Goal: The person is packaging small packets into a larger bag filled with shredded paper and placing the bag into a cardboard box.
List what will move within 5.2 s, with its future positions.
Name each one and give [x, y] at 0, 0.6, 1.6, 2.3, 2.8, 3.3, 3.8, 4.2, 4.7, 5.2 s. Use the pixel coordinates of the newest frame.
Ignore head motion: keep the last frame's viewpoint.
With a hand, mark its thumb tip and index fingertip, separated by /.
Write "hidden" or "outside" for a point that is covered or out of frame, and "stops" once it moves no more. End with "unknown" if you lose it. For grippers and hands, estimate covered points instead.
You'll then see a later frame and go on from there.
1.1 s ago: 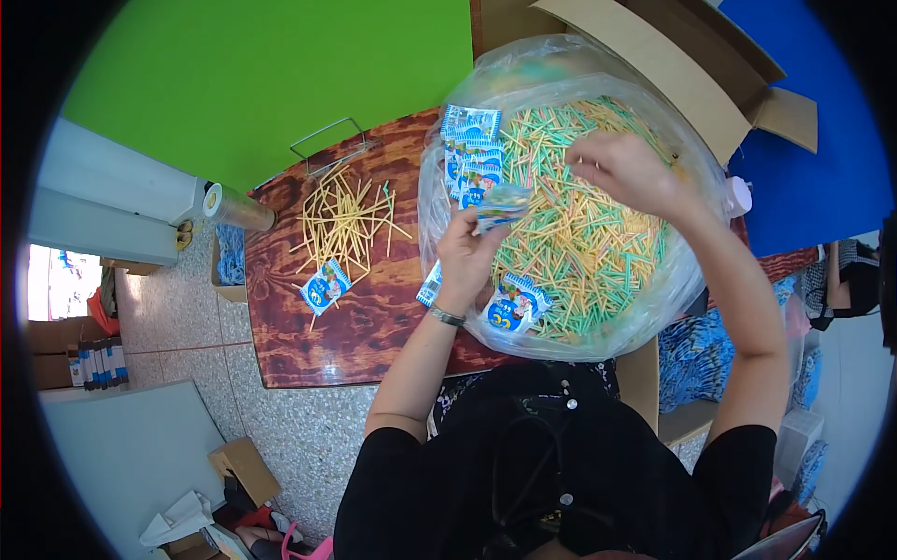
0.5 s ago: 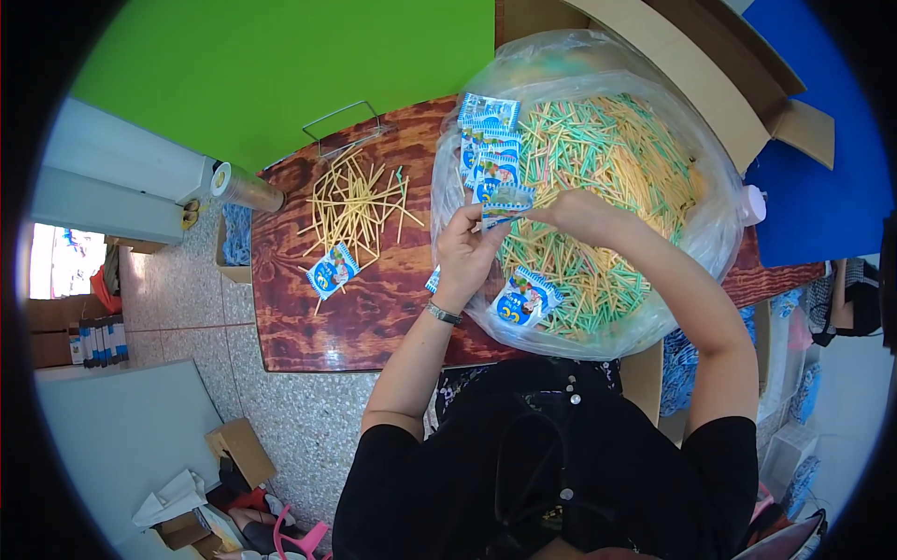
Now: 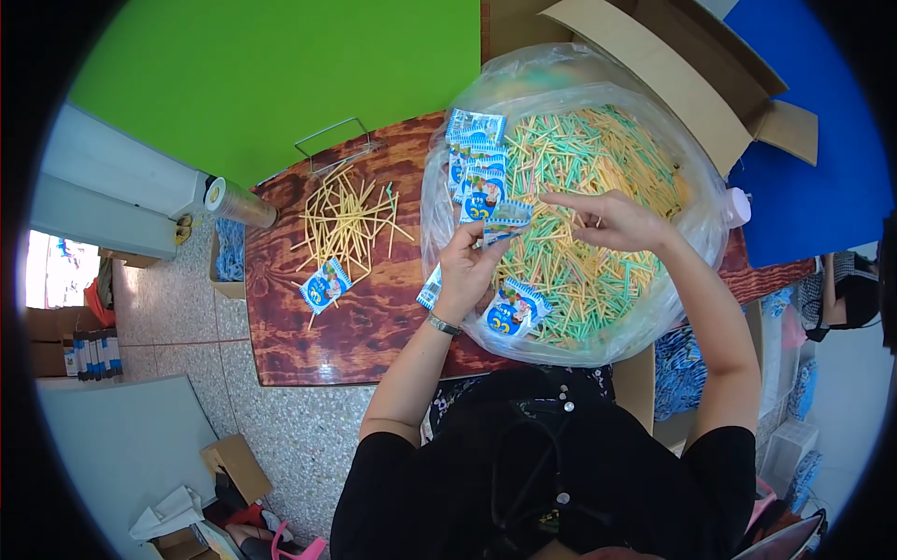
blue printed packet: [505, 223] [530, 257] [502, 253] [526, 285] [529, 270] [519, 252] [517, 247] [483, 248] [484, 205] [475, 183]
small bunch of yellow sticks: hidden [614, 215] [520, 173] [543, 283] hidden hidden hidden hidden hidden hidden
left hand: [502, 244]/[495, 225] [516, 271]/[511, 251] [495, 271]/[486, 250] [496, 289]/[503, 268] [513, 288]/[507, 263] [512, 270]/[508, 254] [502, 255]/[509, 246] [470, 255]/[473, 249] [488, 229]/[461, 195] [481, 208]/[450, 169]
right hand: [583, 236]/[546, 204] [611, 227]/[601, 203] [510, 194]/[495, 165] [610, 292]/[577, 271] [571, 282]/[548, 260] [560, 250]/[551, 230] [560, 244]/[545, 227] [519, 242]/[509, 234] [504, 188]/[502, 170] [493, 181]/[498, 144]

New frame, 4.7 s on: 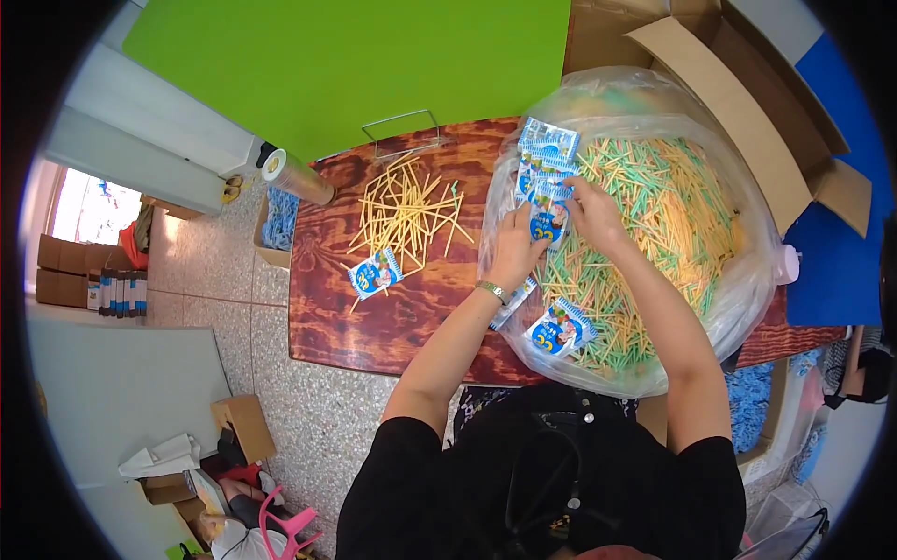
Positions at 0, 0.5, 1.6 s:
blue printed packet: [548, 218] [542, 194] [540, 204]
left hand: [547, 242]/[526, 203] [543, 220]/[518, 175] [552, 325]/[553, 300]
right hand: [570, 204]/[570, 186] [559, 194]/[569, 157] [590, 317]/[590, 310]

